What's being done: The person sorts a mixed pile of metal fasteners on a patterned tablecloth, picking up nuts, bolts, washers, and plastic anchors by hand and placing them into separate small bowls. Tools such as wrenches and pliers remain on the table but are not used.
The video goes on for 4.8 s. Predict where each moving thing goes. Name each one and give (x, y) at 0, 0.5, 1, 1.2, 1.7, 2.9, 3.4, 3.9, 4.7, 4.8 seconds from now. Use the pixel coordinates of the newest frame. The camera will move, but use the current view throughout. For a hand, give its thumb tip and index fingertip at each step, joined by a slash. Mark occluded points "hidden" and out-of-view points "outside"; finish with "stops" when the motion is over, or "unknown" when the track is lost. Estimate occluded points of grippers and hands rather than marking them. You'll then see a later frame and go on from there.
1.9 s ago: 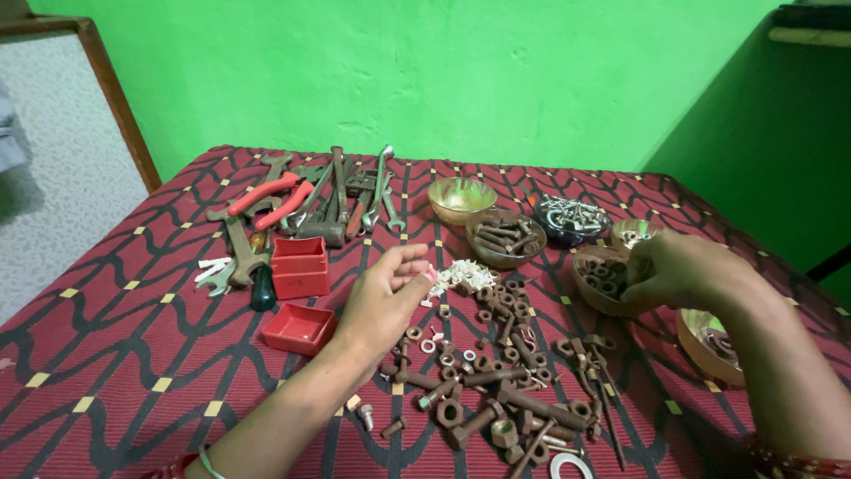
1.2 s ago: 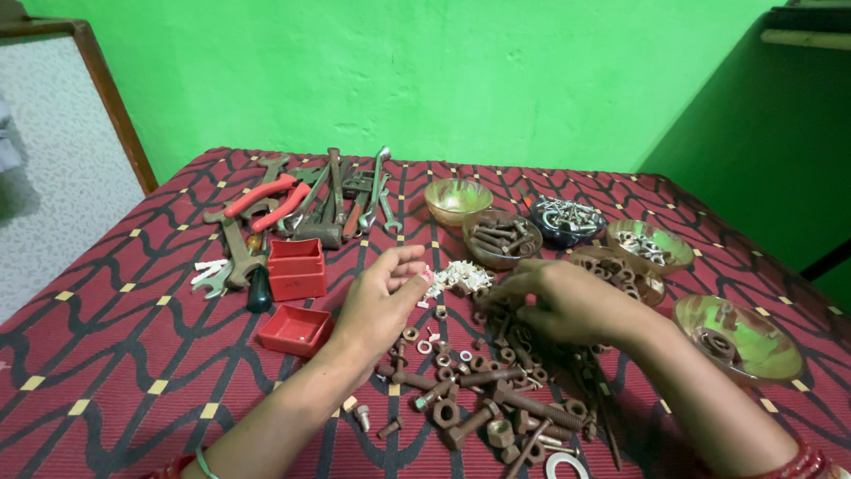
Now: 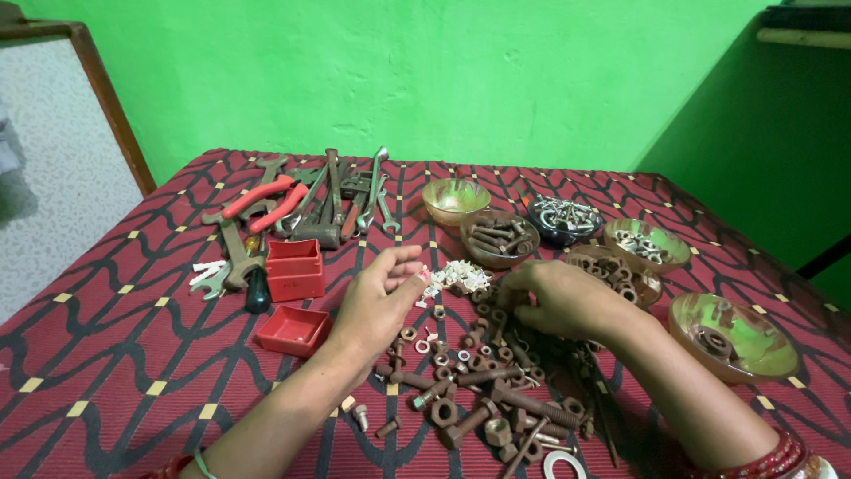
rusty hex nut: (512, 306) (515, 310) (595, 249) (589, 260) hidden hidden hidden hidden hidden hidden
rusty hex nut: hidden hidden (498, 320) (498, 320) (498, 320) (498, 326) (574, 245) (589, 261) hidden hidden
right hand: (521, 315)/(504, 304) (527, 321)/(513, 307) (602, 252)/(598, 237) (600, 263)/(596, 248) (555, 267)/(553, 250) (501, 340)/(504, 321) (574, 252)/(591, 239) (596, 264)/(611, 262) (516, 307)/(481, 286) (515, 306)/(486, 289)

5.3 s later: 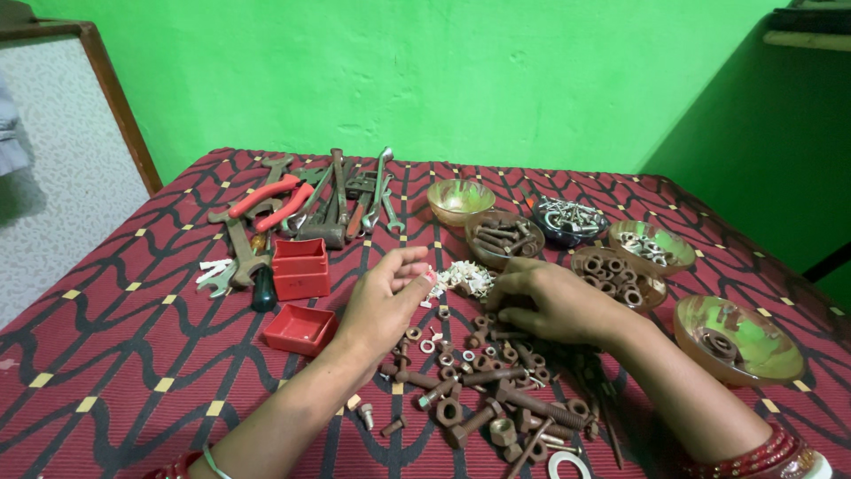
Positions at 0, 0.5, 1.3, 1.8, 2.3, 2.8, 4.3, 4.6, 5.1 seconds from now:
rusty hex nut: (493, 307) (511, 289) (616, 252) (608, 248) hidden hidden hidden hidden hidden
right hand: (506, 320)/(494, 306) (521, 297)/(512, 276) (611, 255)/(636, 240) (612, 252)/(617, 236) (519, 290)/(501, 270) (526, 290)/(501, 273) (516, 293)/(502, 279) (521, 296)/(515, 283) (517, 288)/(516, 280)

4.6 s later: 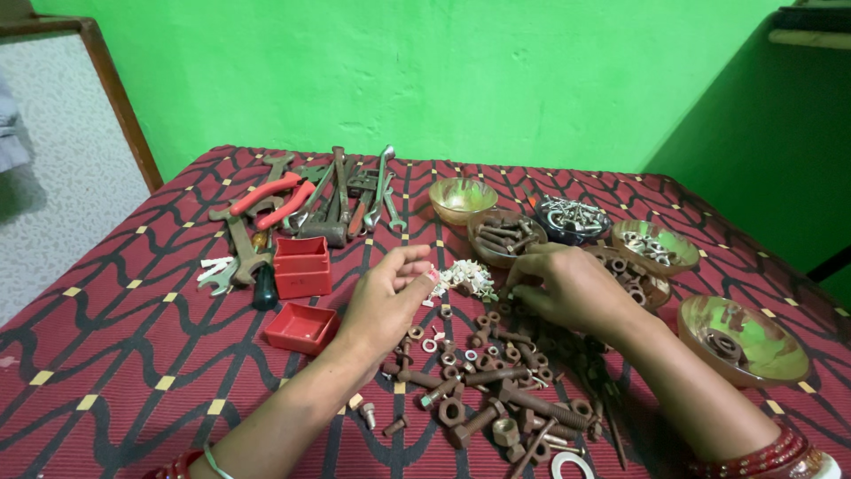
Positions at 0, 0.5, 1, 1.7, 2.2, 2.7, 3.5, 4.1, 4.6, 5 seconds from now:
rusty hex nut: (505, 289) (505, 289) (505, 289) (505, 289) (491, 300) (555, 253) (600, 248) hidden hidden hidden
right hand: (522, 295)/(516, 282) (518, 287)/(516, 279) (509, 285)/(522, 277) (512, 289)/(507, 273) (499, 309)/(493, 289) (560, 259)/(555, 239) (610, 251)/(612, 237) (588, 247)/(589, 229) (531, 298)/(505, 282) (533, 302)/(508, 292)

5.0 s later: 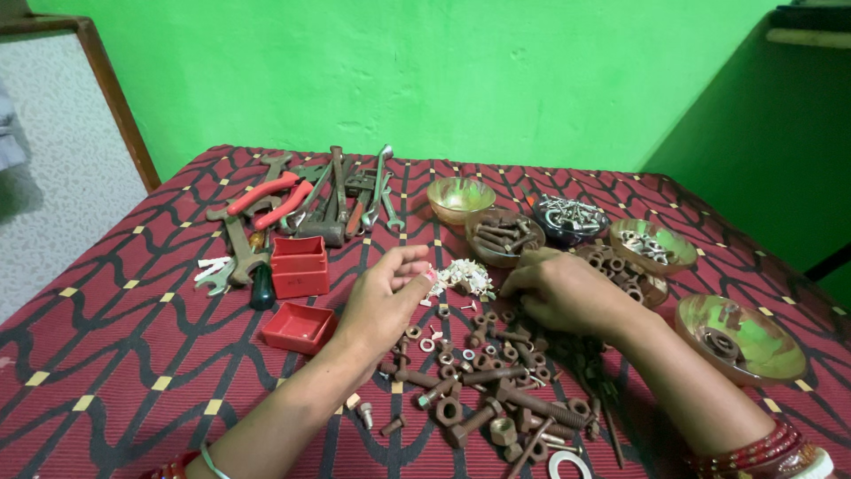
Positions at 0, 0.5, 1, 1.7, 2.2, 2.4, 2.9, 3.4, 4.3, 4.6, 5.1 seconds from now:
rusty hex nut: (515, 297) (525, 263) (594, 247) (596, 263) hidden hidden hidden hidden hidden hidden hidden
rusty hex nut: (534, 302) (534, 302) (534, 302) (534, 302) (534, 302) (534, 302) (524, 299) (521, 281) (620, 260) (625, 273) hidden
right hand: (532, 302)/(506, 291) (546, 275)/(536, 257) (596, 255)/(602, 235) (609, 263)/(599, 249) (555, 288)/(544, 269) (537, 298)/(532, 275) (533, 303)/(519, 287) (531, 291)/(522, 273) (623, 265)/(629, 242) (635, 278)/(644, 258) (577, 278)/(578, 266)

